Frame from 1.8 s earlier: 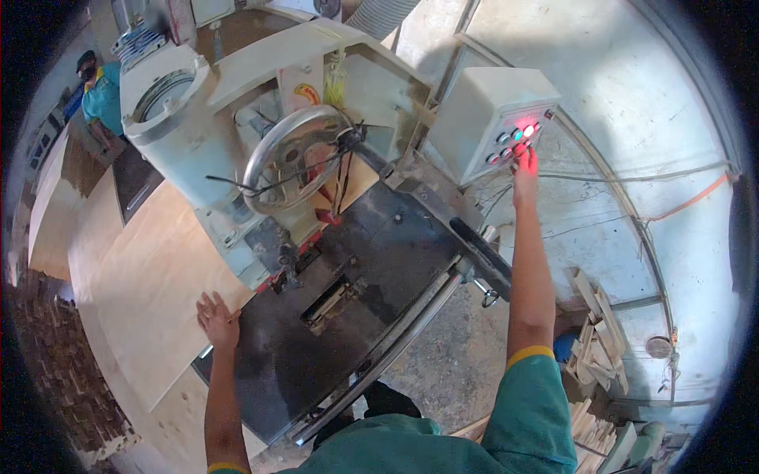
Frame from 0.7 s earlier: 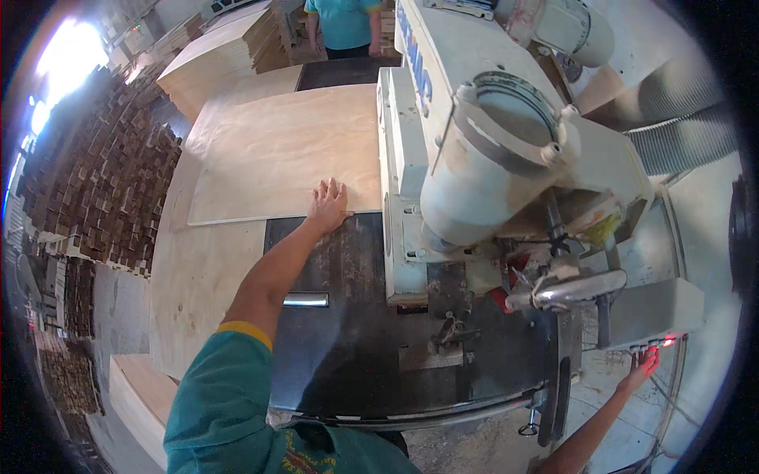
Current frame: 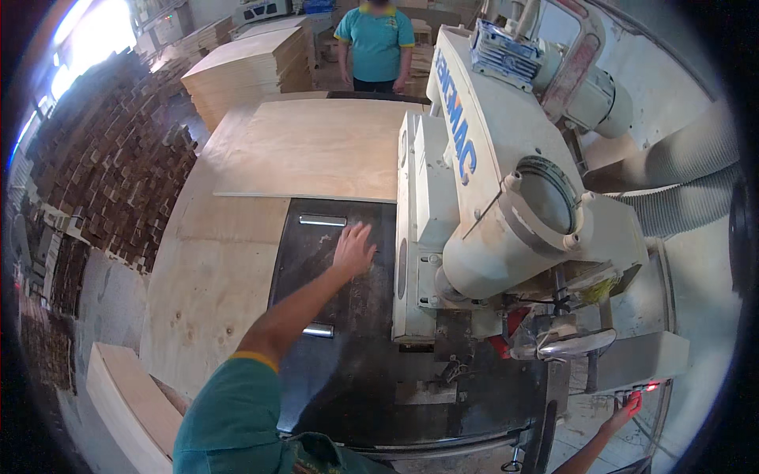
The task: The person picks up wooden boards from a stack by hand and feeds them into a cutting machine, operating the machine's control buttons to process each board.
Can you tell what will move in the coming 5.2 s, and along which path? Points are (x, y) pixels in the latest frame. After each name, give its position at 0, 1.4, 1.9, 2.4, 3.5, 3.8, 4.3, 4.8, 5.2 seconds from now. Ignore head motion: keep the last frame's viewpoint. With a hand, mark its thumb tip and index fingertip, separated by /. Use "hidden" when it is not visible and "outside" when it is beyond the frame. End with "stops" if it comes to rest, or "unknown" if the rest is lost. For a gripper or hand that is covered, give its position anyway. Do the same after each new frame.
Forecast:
left hand: (373, 246)/(368, 226) (297, 387)/(290, 374) (298, 385)/(293, 372) (294, 383)/(291, 372) (292, 383)/(281, 367) (295, 385)/(282, 367) (291, 382)/(279, 367) stops
right hand: (639, 398)/(639, 393) (638, 379)/(635, 373) (637, 384)/(640, 377) (549, 416)/(554, 412) (476, 440)/(475, 436) stops

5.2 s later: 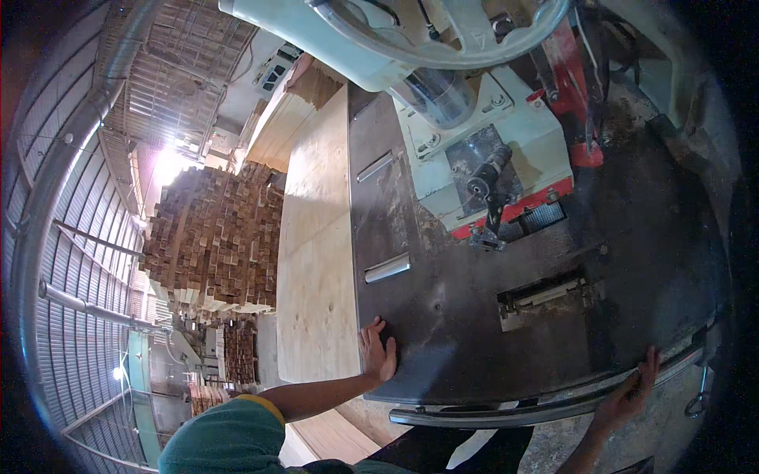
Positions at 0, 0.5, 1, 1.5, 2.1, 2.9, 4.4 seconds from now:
plywood board: (221, 425) (221, 425) (221, 425) (221, 425) (221, 425) (221, 425) (307, 470)
left hand: (391, 341)/(381, 326) (390, 339)/(380, 324) (392, 340)/(383, 325) (396, 338)/(388, 323) outside outside outside
right hand: (642, 373)/(644, 360) (639, 372)/(637, 365) (639, 371)/(639, 365) (635, 369)/(639, 360) (573, 417)/(591, 400) (436, 441)/(443, 439) outside

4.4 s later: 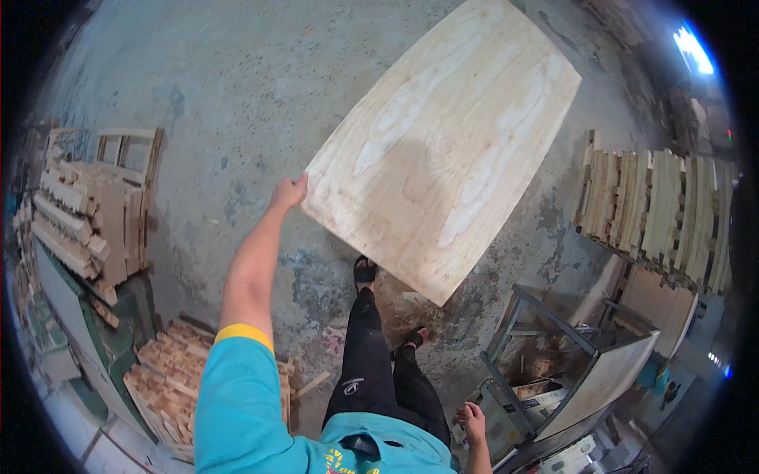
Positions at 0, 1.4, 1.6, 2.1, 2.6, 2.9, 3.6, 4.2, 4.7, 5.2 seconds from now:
plywood board: (445, 148) (499, 350) (496, 383) (494, 426) (506, 425) (504, 442) (528, 445) (549, 410) (585, 411) (549, 441)
left hand: (305, 176)/(296, 187) (400, 371)/(387, 370) (406, 310)/(407, 318) (478, 350)/(481, 353) (548, 390)/(543, 388) (537, 421)/(523, 429) (503, 446)/(492, 445) (588, 386)/(590, 376) (573, 389)/(567, 380) (578, 378)/(580, 368)
right hand: (467, 406)/(465, 403) (494, 467)/(494, 462) outside outside outside outside outside/(446, 470) outside outside outside

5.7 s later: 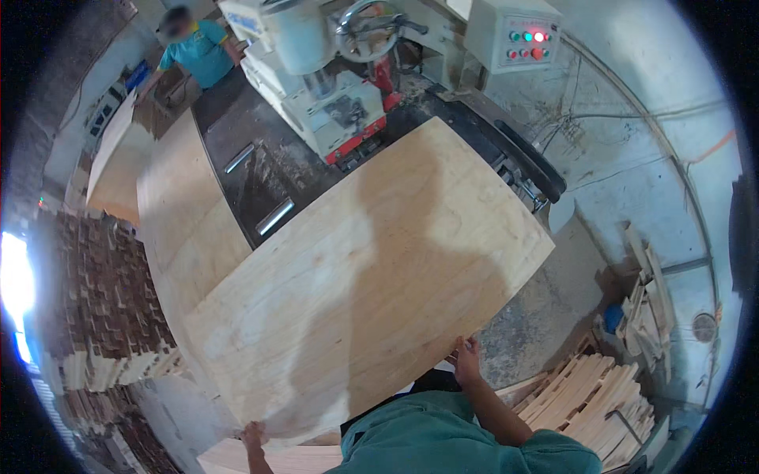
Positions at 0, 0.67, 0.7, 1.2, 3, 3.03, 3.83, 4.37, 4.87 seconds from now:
plywood board: (368, 284) (380, 247) (382, 246) (385, 235) (254, 152) (252, 153) (225, 153) (212, 135) (178, 129)
left hand: (253, 420)/(252, 420) (262, 405)/(259, 404) (263, 405)/(260, 404) (263, 402)/(255, 401) (315, 241)/(299, 221) (320, 235)/(305, 215) (291, 192)/(280, 180) (274, 168)/(265, 156) (299, 181)/(292, 170)
right hand: (460, 338)/(464, 337) (474, 298)/(476, 300) (474, 297)/(476, 299) (488, 288)/(483, 298) (402, 174)/(401, 190) (401, 172)/(400, 188) (383, 217)/(386, 216) stops

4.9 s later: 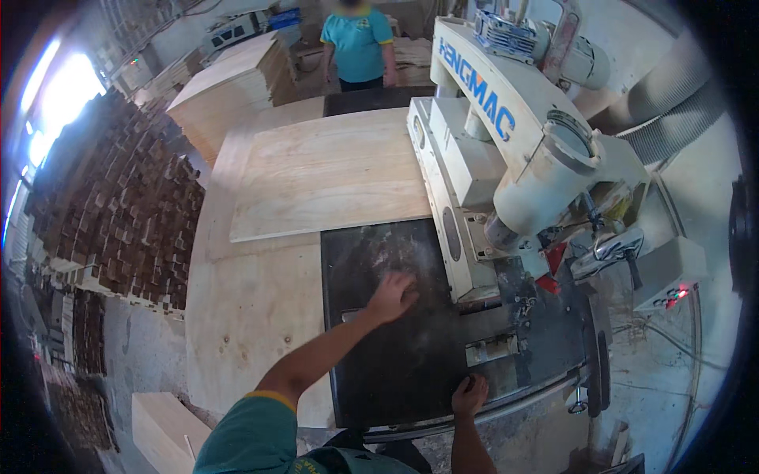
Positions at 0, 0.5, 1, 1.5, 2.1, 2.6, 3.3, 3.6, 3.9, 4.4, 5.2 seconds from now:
plywood board: (160, 438) (160, 438) (160, 438) (160, 438) (160, 438) (160, 438) (160, 438) (160, 438) (160, 438) (160, 438) outside
thin wooden strip: hidden hidden outside outside outside outside outside outside (309, 443) hidden hidden
thin wooden strip: (191, 448) (191, 448) (191, 448) (191, 448) (191, 448) (191, 448) outside outside (301, 435) hidden hidden
left hand: (413, 296)/(412, 278) (326, 453)/(323, 451) outside outside outside outside outside outside outside outside outside
right hand: (469, 379)/(472, 376) (465, 376)/(469, 372) (452, 428)/(458, 421) outside/(378, 473) outside outside outside/(234, 472) outside (310, 446)/(320, 443) (254, 466)/(259, 459) outside

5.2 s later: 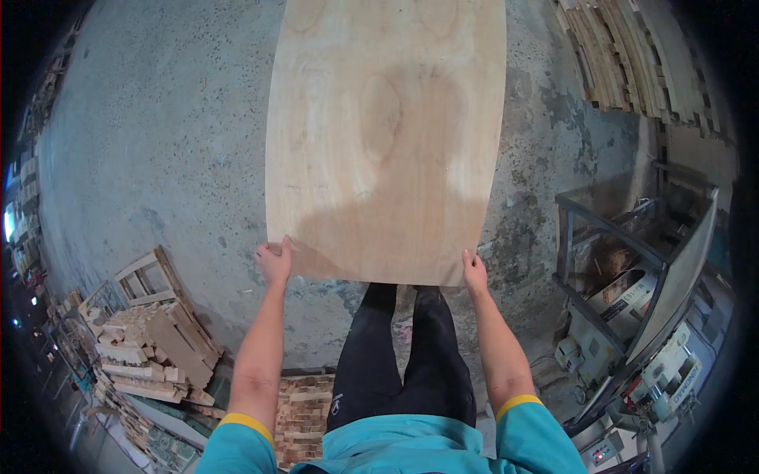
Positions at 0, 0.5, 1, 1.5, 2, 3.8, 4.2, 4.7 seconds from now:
plywood board: (385, 130) (408, 129) (460, 181) (492, 307) (527, 384) (588, 371) (594, 364) (603, 349)
left hand: (287, 242)/(267, 247) (304, 258)/(300, 267) (328, 348)/(320, 345) (386, 428)/(380, 412) (474, 468)/(489, 461) (529, 398)/(550, 395) (585, 383)/(583, 377) (588, 390)/(579, 385)
right hand: (465, 253)/(468, 254) (501, 250)/(496, 263) (551, 311)/(545, 310) (552, 409)/(533, 406) (555, 450)/(547, 435) (594, 434)/(590, 429) (572, 426)/(568, 421) (564, 439)/(558, 440)

